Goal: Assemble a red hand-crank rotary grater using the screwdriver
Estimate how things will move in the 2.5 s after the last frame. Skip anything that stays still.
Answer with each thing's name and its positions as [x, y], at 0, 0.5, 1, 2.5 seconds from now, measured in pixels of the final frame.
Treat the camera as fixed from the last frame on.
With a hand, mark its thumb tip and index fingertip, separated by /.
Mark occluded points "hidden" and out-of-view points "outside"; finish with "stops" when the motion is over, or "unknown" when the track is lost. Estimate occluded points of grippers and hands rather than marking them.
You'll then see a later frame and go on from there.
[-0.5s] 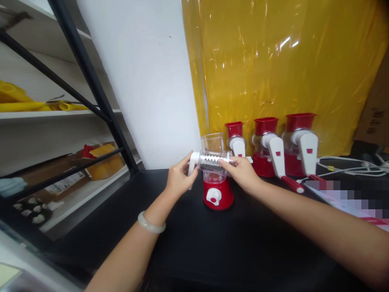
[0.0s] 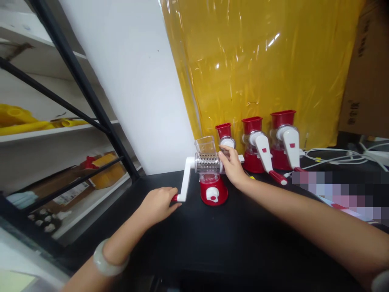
white crank handle with red grip: [184, 183] [184, 142] [186, 180] [184, 143]
left hand: [177, 203]/[173, 202] [172, 133]/[171, 134] [172, 195]/[171, 196] [169, 139]/[168, 129]
right hand: [218, 154]/[220, 149] [220, 152]/[214, 151] [221, 152]/[215, 152] [226, 150]/[216, 147]

